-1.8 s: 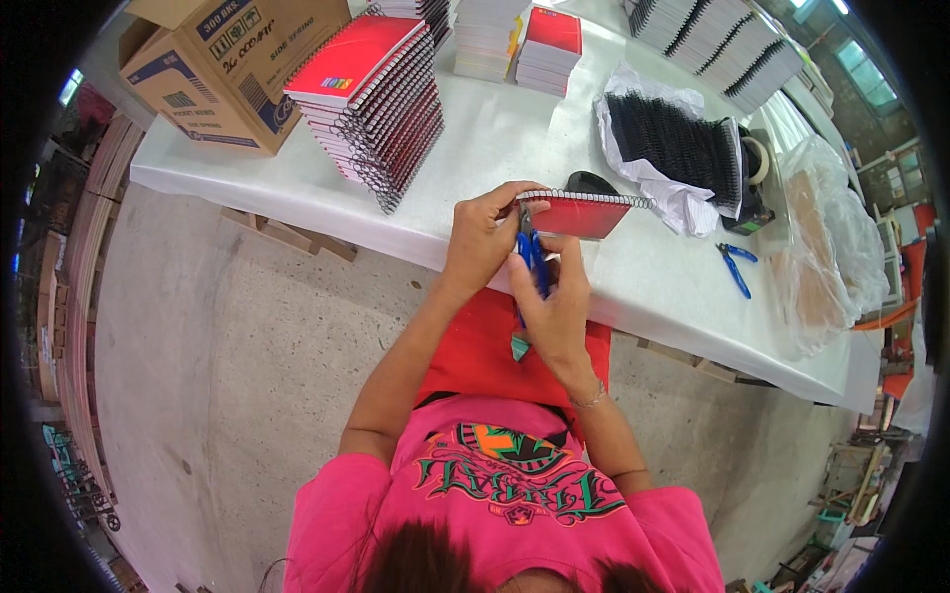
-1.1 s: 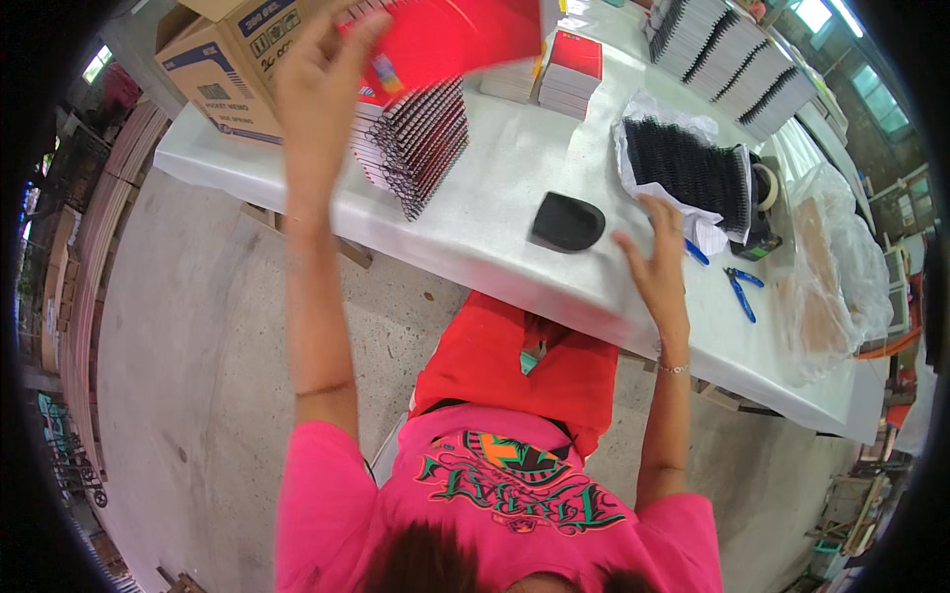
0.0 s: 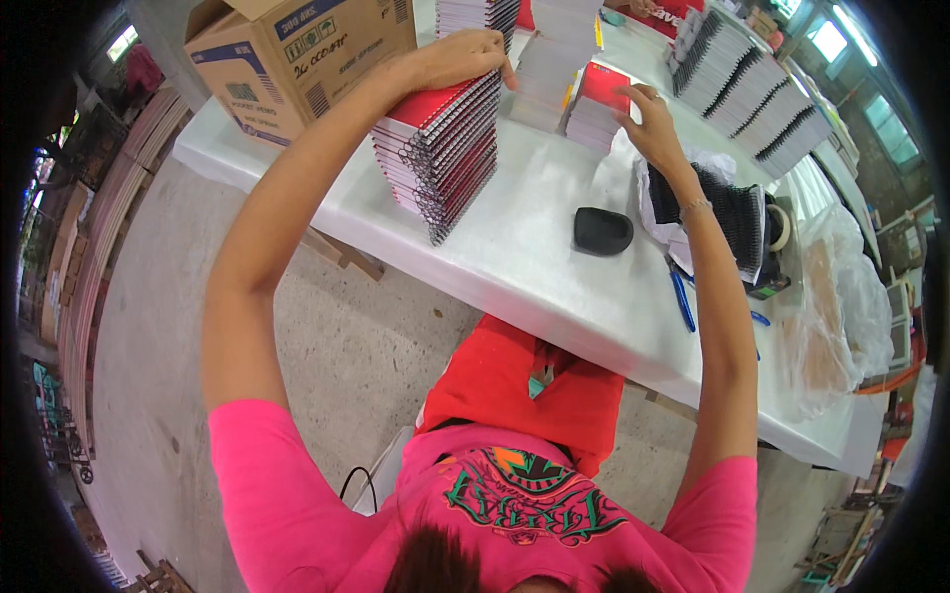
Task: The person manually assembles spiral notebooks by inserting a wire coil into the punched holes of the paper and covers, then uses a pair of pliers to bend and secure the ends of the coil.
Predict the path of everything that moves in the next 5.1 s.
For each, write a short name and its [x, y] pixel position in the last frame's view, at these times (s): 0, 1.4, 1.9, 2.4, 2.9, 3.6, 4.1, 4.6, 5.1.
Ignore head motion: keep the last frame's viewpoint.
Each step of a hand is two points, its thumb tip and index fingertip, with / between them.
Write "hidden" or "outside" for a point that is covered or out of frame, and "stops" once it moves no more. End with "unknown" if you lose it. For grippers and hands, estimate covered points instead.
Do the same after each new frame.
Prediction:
red notebook: [606, 87] [568, 260] [565, 261] [566, 260] [562, 260] [567, 259] [566, 258] [566, 256] [572, 252]
black wire coil: hidden hidden hidden hidden hidden [720, 191] [651, 271] [641, 278] [648, 266]
left hand: [497, 63]/[510, 84] [550, 252]/[566, 241] [601, 284]/[570, 245] [601, 277]/[575, 247] [598, 276]/[571, 245] [602, 277]/[575, 251] [599, 278]/[572, 245] [601, 276]/[573, 241] [574, 252]/[566, 230]
right hand: [616, 111]/[615, 88] [679, 184]/[694, 169] [679, 190]/[676, 167] [693, 188]/[696, 163] [685, 194]/[692, 164] [715, 195]/[704, 167] [630, 275]/[627, 256] [621, 280]/[619, 270] [614, 261]/[624, 252]

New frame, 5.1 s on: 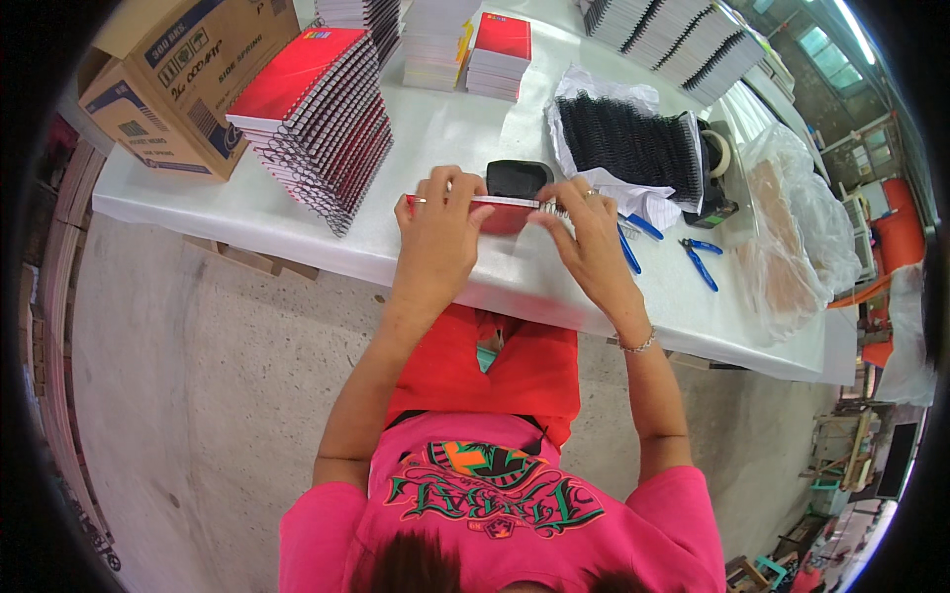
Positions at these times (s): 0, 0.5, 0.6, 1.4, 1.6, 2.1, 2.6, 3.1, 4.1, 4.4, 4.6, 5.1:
red notebook: [481, 215] [484, 228] [477, 227] [492, 234] [491, 235] [502, 238] [505, 239] [508, 240] [508, 244] [511, 222] [521, 226] [518, 232]
blue-handled pliers: [631, 236] [631, 236] [631, 236] [631, 236] [631, 236] [631, 236] [631, 236] [631, 236] [631, 236] [631, 236] [631, 236] [636, 257]
black rubber pad: [520, 181] [520, 181] [518, 185] [581, 259] [559, 228] [574, 257] [557, 237] [564, 210] [525, 205] [527, 196] stops
black wire coil: [574, 213] [572, 254] [566, 278] [560, 273] [555, 270] [573, 286] [570, 271] [553, 260] [533, 243] [526, 205] [534, 211] [532, 215]
left hand: [490, 213]/[477, 191] [488, 233]/[452, 191] [481, 237]/[447, 191] [504, 249]/[475, 191] [503, 246]/[475, 188] [503, 245]/[489, 176] [492, 230]/[492, 200] [493, 225]/[498, 190] [493, 226]/[502, 171] [487, 214]/[489, 193] [493, 216]/[490, 200] [490, 222]/[494, 204]
right hand: [534, 215]/[545, 203] [530, 211]/[534, 202] [530, 213]/[534, 204] [598, 266]/[602, 258] [554, 251]/[571, 235] [627, 274]/[617, 262] [586, 253]/[585, 240] [579, 223]/[581, 214] [540, 206]/[537, 207] [572, 195]/[576, 178] [618, 237]/[641, 210] [630, 249]/[646, 232]

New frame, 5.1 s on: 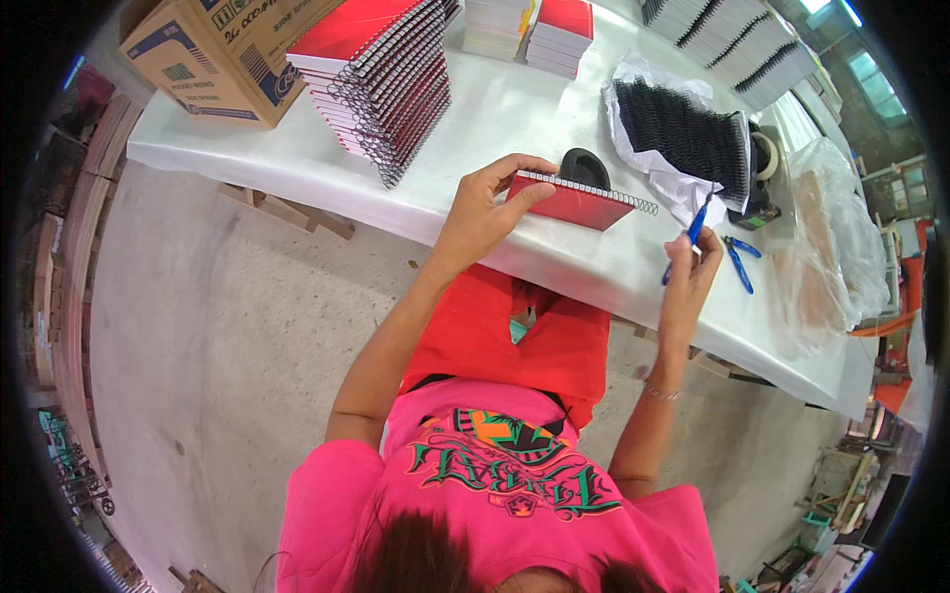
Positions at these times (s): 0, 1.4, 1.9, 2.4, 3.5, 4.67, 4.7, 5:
red notebook: [573, 203] [565, 172] [356, 4] [365, 19] [356, 22] stops
red notebook: [566, 16] [566, 16] [566, 16] [566, 16] [602, 30] [554, 197] stops
blue-handled pliers: [692, 237] [622, 242] [689, 229] [702, 229] stops
black wire coil: [588, 188] [571, 146] hidden hidden hidden hidden hidden hidden
left hand: [546, 190]/[551, 173] [524, 165]/[525, 143] outside/[297, 1] [306, 25]/[307, 30] [415, 67]/[426, 46] [529, 188]/[537, 185] [527, 188]/[536, 185] [514, 201]/[540, 184]
right hand: [678, 237]/[694, 224] [619, 261]/[618, 237] [628, 191]/[636, 172] [594, 89]/[595, 84] [616, 53]/[621, 51] [678, 139]/[694, 132] [676, 137]/[692, 130] [656, 119]/[669, 111]

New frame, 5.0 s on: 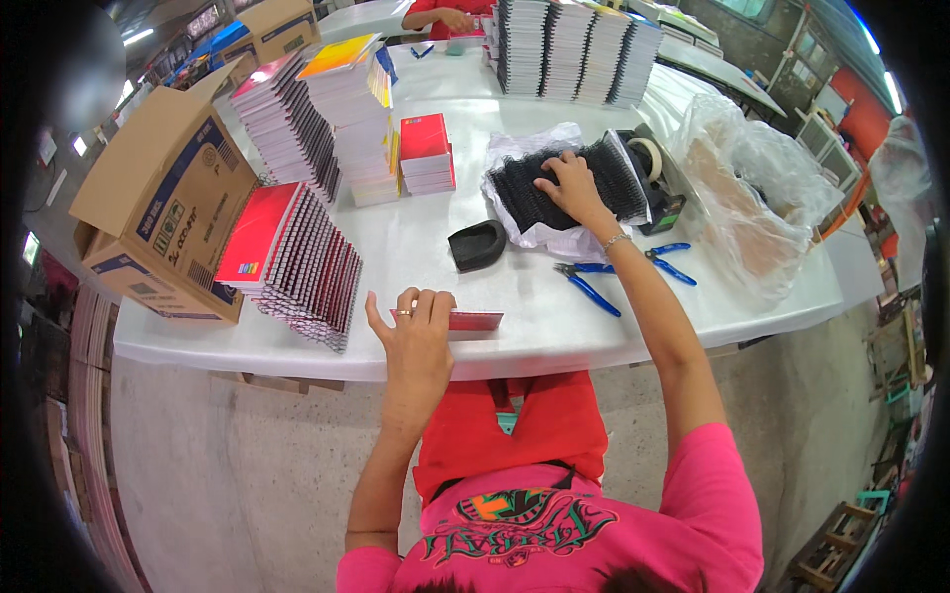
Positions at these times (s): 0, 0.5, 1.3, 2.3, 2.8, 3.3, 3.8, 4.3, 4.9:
red notebook: [457, 320] [451, 319] [452, 316] [448, 310] [446, 321] [438, 322] [444, 325] [456, 319] [473, 324]
black rubber pad: [478, 245] [478, 245] [478, 245] [478, 245] [474, 258] [497, 318] [497, 314] [496, 304] [497, 272]
black wire coil: hidden [558, 153] [541, 292] [536, 284] [539, 318] [529, 344] [532, 342] [533, 328] [536, 322]
left hand: [434, 328]/[448, 307] [512, 319]/[466, 301] [501, 309]/[465, 302] [455, 298]/[424, 280] [458, 316]/[417, 297] [463, 326]/[412, 296] [479, 329]/[414, 275] [468, 314]/[437, 272] [459, 303]/[457, 283]
right hand: [537, 183]/[545, 168] [562, 155]/[550, 149] [521, 297]/[512, 285] [498, 288]/[504, 281] [489, 274]/[494, 264] [512, 320]/[526, 318] [523, 321]/[537, 308] [520, 308]/[528, 298] [510, 274]/[525, 263]

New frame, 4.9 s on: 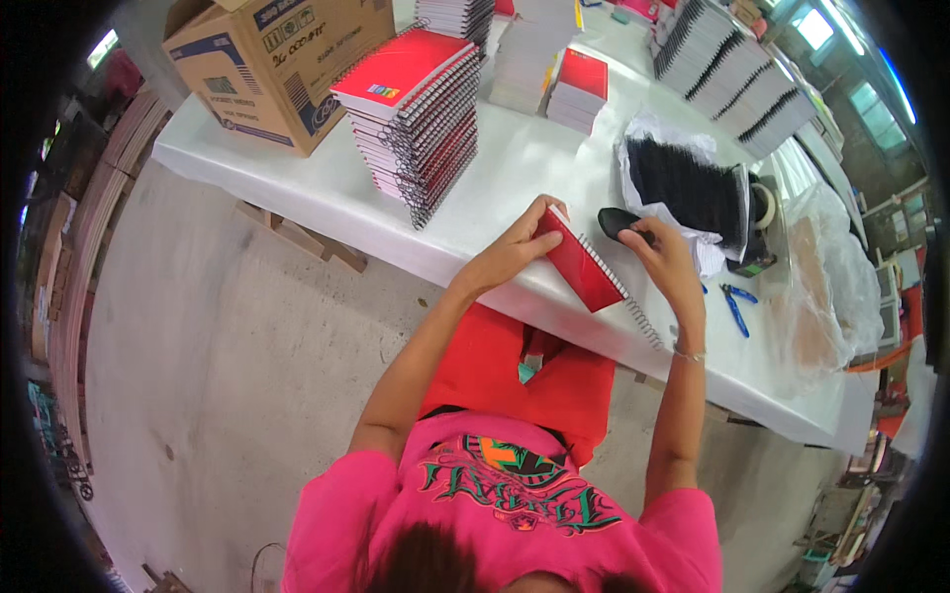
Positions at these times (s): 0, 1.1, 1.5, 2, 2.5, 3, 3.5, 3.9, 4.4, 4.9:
red notebook: [580, 261] [589, 265] [590, 243] [591, 245] [597, 245] [596, 244] [594, 240] [440, 31] [385, 37] [415, 68]
blue-handled pliers: [701, 286] [701, 286] [701, 286] [698, 289] [564, 269] [563, 270] [587, 303] [684, 275] [685, 279] [704, 289]
black wire coil: [622, 291] [615, 269] [604, 232] [604, 236] [603, 234] [602, 231] [599, 227] hidden hidden hidden
left hand: [562, 235]/[568, 216] [566, 241]/[584, 200] [556, 234]/[565, 213] [557, 236]/[560, 220] [542, 236]/[555, 223] [541, 237]/[553, 221] [546, 240]/[555, 220] [367, 19]/[364, 9] outside [473, 31]/[482, 53]
right hand: [621, 235]/[633, 233] [635, 193]/[629, 213] [640, 216]/[632, 220] [674, 291]/[700, 274] [540, 285]/[571, 249] [538, 286]/[570, 253] [578, 282]/[565, 276] [674, 287]/[686, 271] [671, 286]/[681, 269] [680, 236]/[682, 232]

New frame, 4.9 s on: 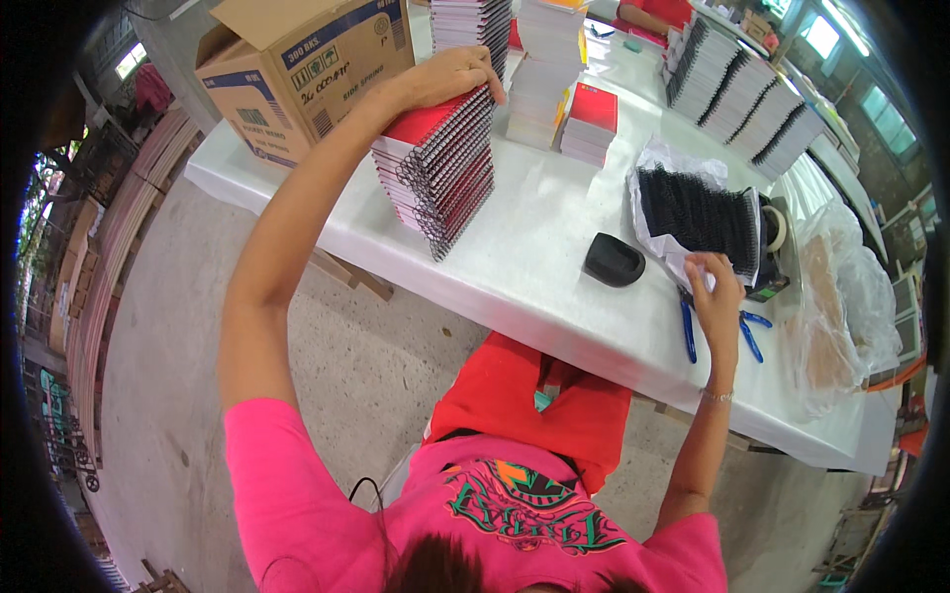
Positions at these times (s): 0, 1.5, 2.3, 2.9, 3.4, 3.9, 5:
red notebook: [594, 107] [595, 279] [583, 293] [582, 290] [582, 288] [592, 290] [565, 290]
black rubber pad: [613, 261] [613, 261] [613, 261] [613, 261] [613, 261] [613, 261] [650, 286]
black wire coil: hidden hidden [684, 249] [666, 311] [667, 317] [674, 315] [627, 348]
left hand: [482, 76]/[493, 95] [584, 266]/[598, 251] [626, 319]/[595, 280] [627, 309]/[596, 280] [620, 309]/[594, 278] [608, 292]/[588, 258] [575, 304]/[550, 251]
right hand: [688, 265]/[690, 260] [638, 252]/[637, 243] [672, 242]/[667, 228] [644, 313]/[643, 294] [639, 316]/[639, 301] [639, 299]/[644, 296] [655, 309]/[647, 300]

